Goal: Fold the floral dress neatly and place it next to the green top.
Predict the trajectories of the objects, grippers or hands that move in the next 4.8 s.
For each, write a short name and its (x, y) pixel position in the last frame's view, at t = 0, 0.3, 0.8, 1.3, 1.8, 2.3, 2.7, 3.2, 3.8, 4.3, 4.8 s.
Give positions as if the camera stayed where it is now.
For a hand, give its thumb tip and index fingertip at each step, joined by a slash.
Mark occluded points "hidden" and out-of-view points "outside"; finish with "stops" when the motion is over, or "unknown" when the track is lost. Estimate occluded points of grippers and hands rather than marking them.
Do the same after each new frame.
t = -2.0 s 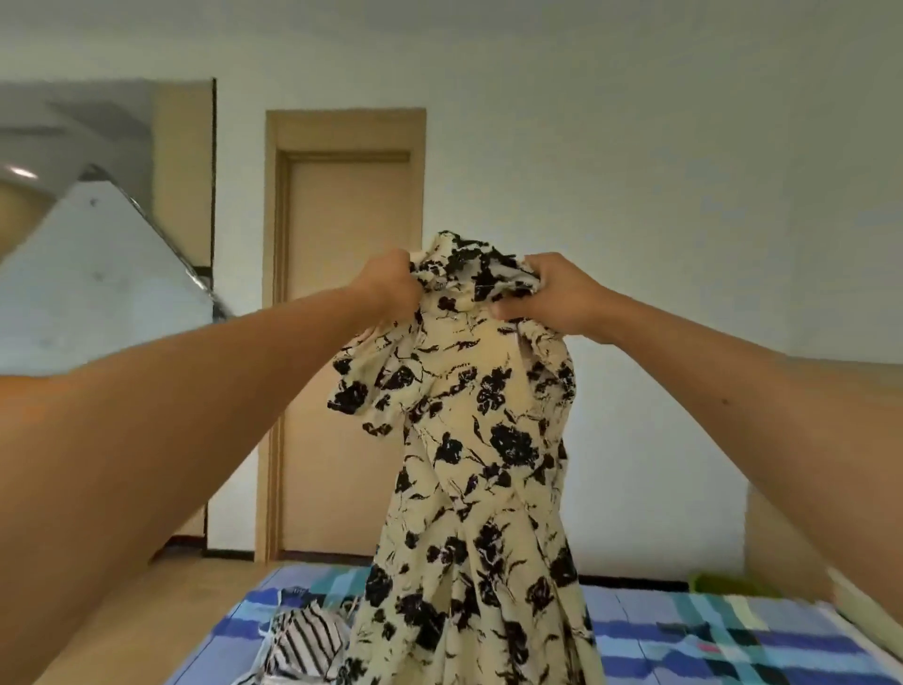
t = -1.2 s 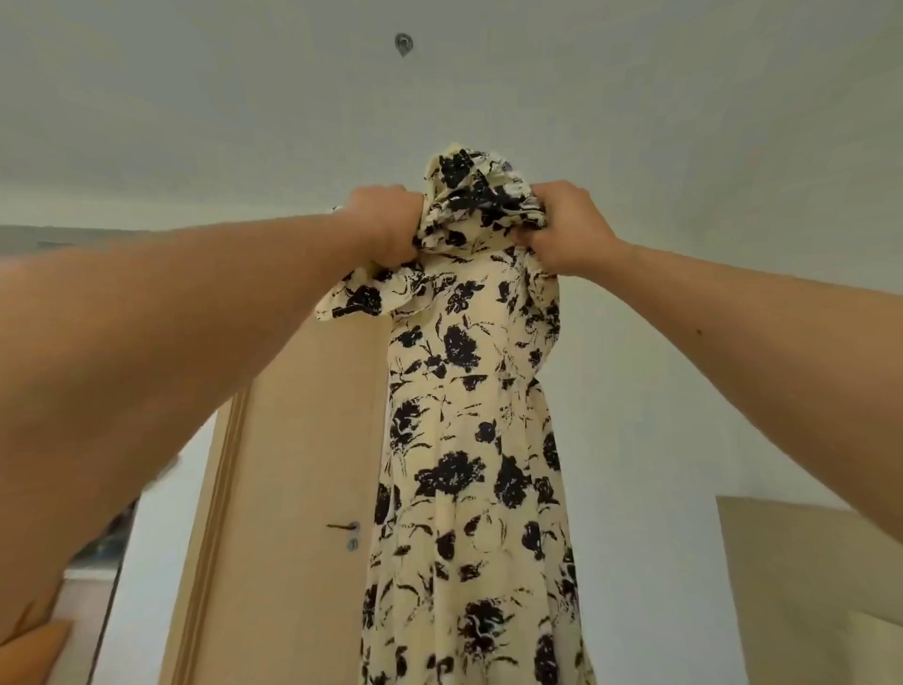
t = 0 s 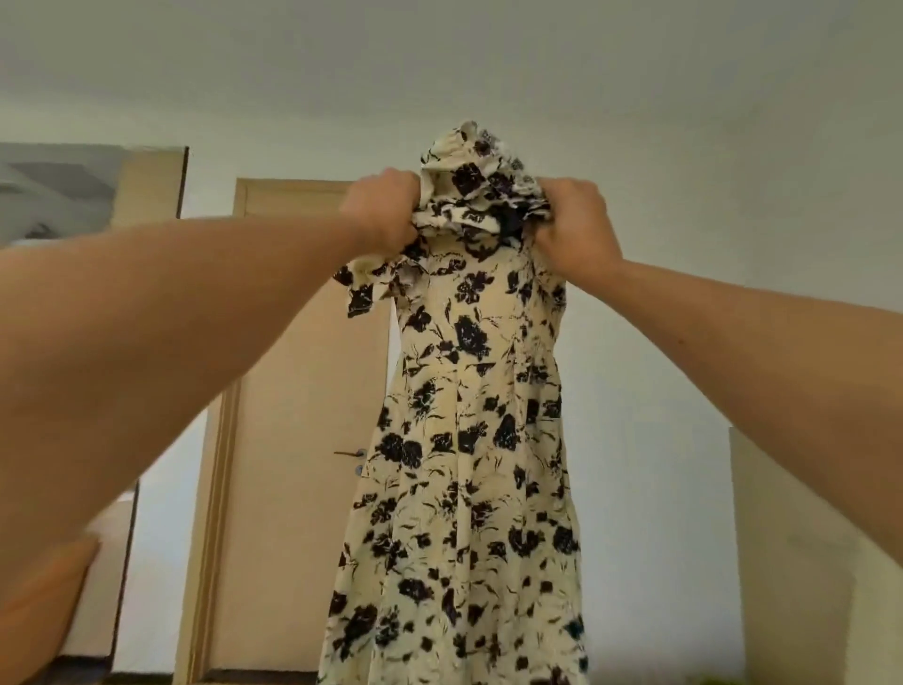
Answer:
cream and black floral dress: (468, 424) (471, 518) outside outside outside outside outside hidden outside outside outside
left hand: (396, 224)/(403, 216) (372, 346)/(375, 333) unknown
right hand: (534, 223)/(515, 214) (528, 349)/(526, 356) unknown

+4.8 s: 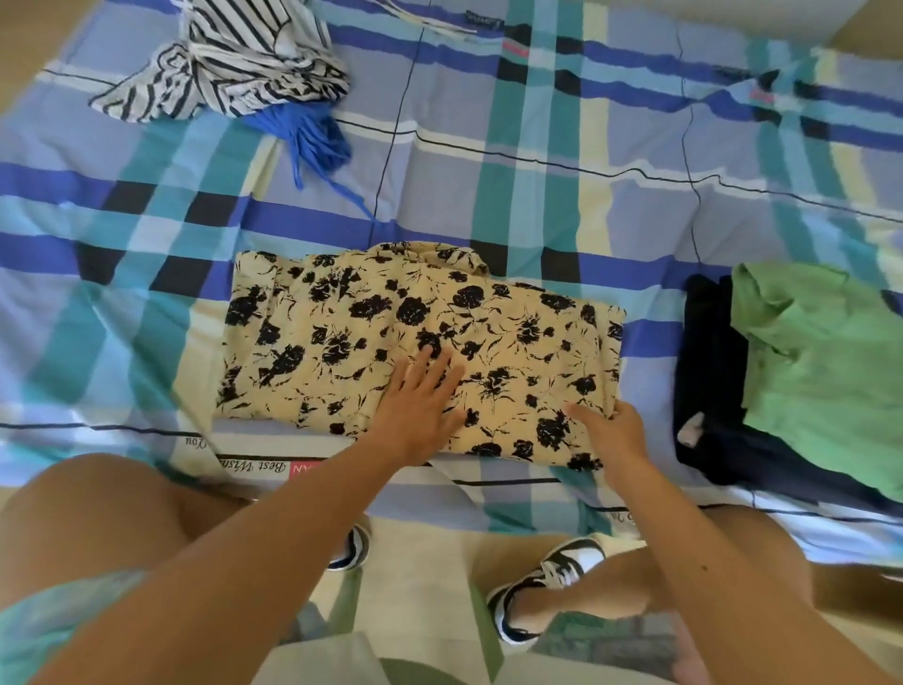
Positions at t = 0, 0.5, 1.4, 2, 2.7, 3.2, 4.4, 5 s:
cream and black floral dress: (423, 353) (414, 349) (293, 314) (336, 331) (368, 367) (402, 354) (813, 377) (772, 351)
left hand: (466, 405)/(461, 358) (438, 402)/(428, 355) (228, 353)/(247, 370) (335, 383)/(301, 359) (313, 374)/(301, 381) (387, 373)/(373, 337) outside (850, 463)/(839, 337)
right hand: (563, 403)/(602, 403) (519, 393)/(529, 387) (306, 327)/(310, 293) (355, 361)/(392, 319) (395, 416)/(419, 374) (443, 383)/(465, 297) outside (833, 367)/(865, 335)

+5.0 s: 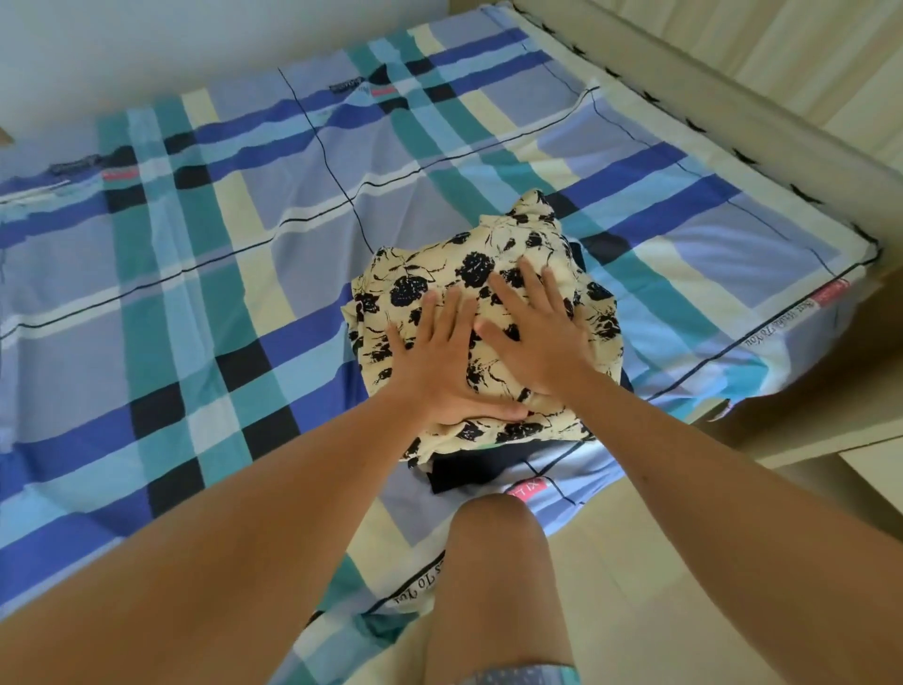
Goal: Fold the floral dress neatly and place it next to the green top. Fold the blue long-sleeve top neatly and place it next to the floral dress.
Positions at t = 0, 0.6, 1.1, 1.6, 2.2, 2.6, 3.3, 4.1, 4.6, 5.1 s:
blue long-sleeve top: outside outside outside outside outside outside outside outside (130, 528) (138, 503)
black and white striped garment: outside outside outside outside outside outside outside (16, 520) outside outside
left hand: (527, 410)/(469, 291) (213, 508)/(138, 439) outside outside outside outside outside (8, 684)/outside (14, 649)/outside outside
right hand: (479, 322)/(494, 273) (390, 314)/(407, 251) (55, 552)/(35, 477) outside outside outside outside outside (87, 581)/(124, 464) (139, 600)/(145, 480)

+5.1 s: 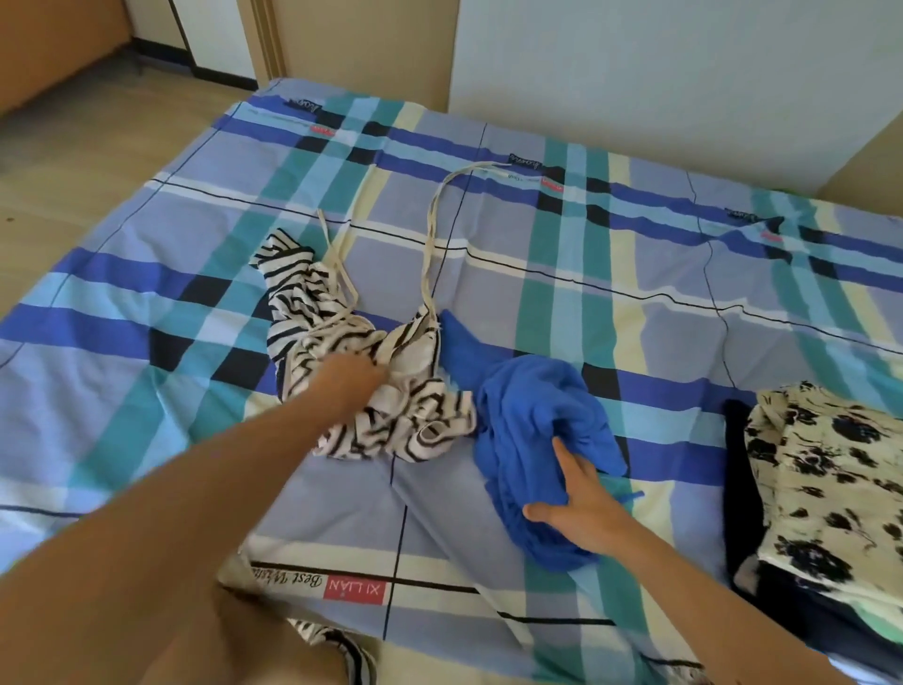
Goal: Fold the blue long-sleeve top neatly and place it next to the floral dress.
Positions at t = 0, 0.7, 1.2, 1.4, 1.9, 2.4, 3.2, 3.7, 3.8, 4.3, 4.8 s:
blue long-sleeve top: (539, 438) (541, 439) (524, 469) (495, 485) (583, 469) (574, 449) (599, 376) (610, 359) (619, 296) (711, 133) (631, 135)
left hand: (362, 384)/(382, 372) (300, 411)/(316, 370) (513, 446)/(491, 425) (506, 422)/(499, 384) (654, 524)/(590, 312) (606, 301)/(639, 286) outside/(701, 105) outside outside outside/(360, 14) outside
right hand: (521, 507)/(554, 428) (498, 481)/(519, 456) (471, 521)/(473, 495) (540, 513)/(539, 482) (634, 427)/(619, 432) (728, 446)/(762, 277) (900, 169)/outside outside outside unknown

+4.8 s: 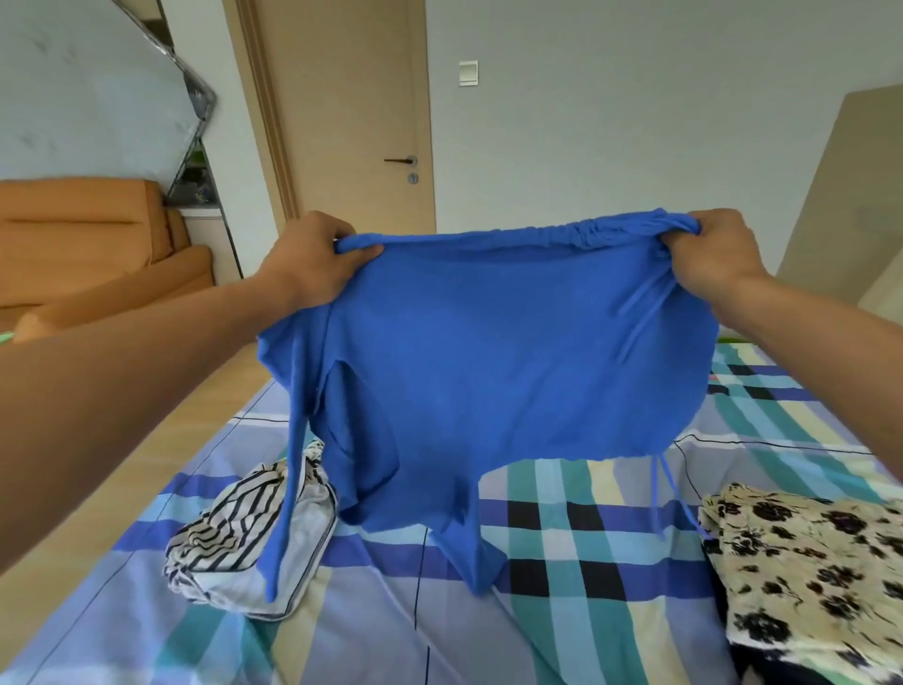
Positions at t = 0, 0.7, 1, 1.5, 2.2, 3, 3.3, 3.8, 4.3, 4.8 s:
blue long-sleeve top: (487, 360) (494, 445) (513, 390) (528, 434) (440, 467) (510, 448) (482, 466) (449, 459) (503, 474) (467, 467)
left hand: (377, 242)/(344, 270) (437, 391)/(464, 370) (452, 362)/(477, 374) (466, 341)/(480, 349) (487, 272)/(478, 329) (345, 405)/(358, 402) (370, 339)/(374, 354) (363, 317)/(375, 307) (384, 340)/(390, 349) (382, 364)/(358, 341)
right hand: (675, 238)/(669, 251) (500, 299)/(481, 295) (548, 263)/(534, 255) (561, 288)/(534, 275) (478, 377)/(468, 322) (551, 319)/(565, 283) (552, 346)/(623, 354) (653, 337)/(645, 343) (652, 354)/(637, 347) (671, 318)/(656, 337)

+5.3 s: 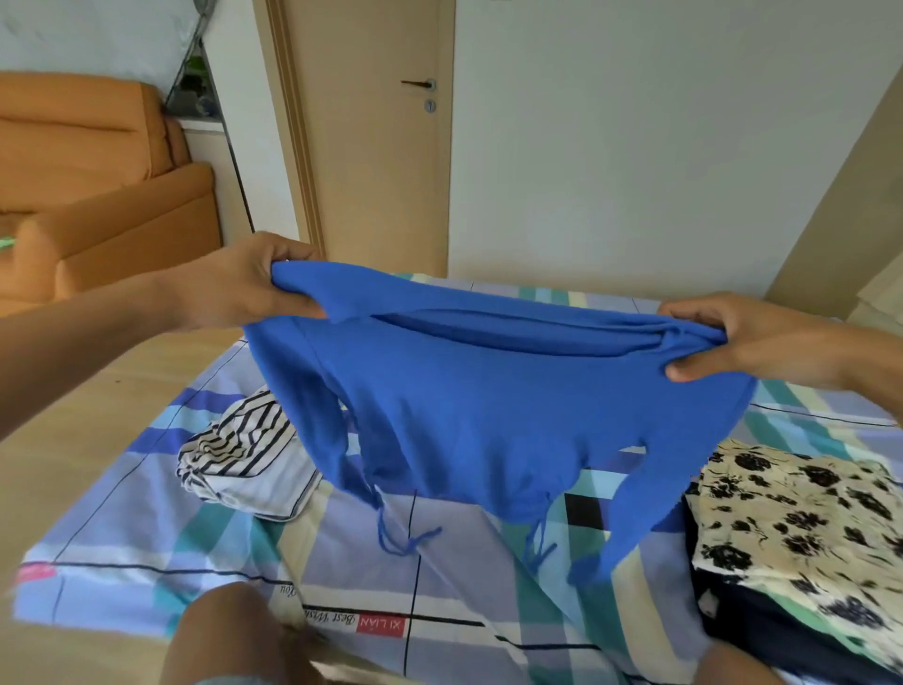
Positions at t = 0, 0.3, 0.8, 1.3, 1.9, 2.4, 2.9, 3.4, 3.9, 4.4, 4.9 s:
blue long-sleeve top: (487, 403) (453, 452) (434, 528) (436, 529) (441, 510) (450, 508) (447, 500) (445, 489) (438, 516) (428, 511) (433, 527)
left hand: (334, 318)/(322, 308) (328, 334)/(336, 329) (425, 474)/(424, 439) (436, 568)/(434, 515) (424, 579)/(436, 516) (439, 545)/(435, 518) (540, 511)/(537, 475) (461, 412)/(473, 424) (442, 431)/(425, 441) (365, 451)/(356, 436) (303, 524)/(296, 514)
right hand: (660, 377)/(645, 352) (633, 377)/(600, 362) (537, 467)/(553, 435) (588, 575)/(599, 559) (631, 456)/(633, 441) (582, 432)/(590, 434) (638, 447)/(663, 439) (497, 383)/(502, 387) (484, 465)/(485, 447) (485, 493)/(490, 480) (425, 496)/(431, 481)

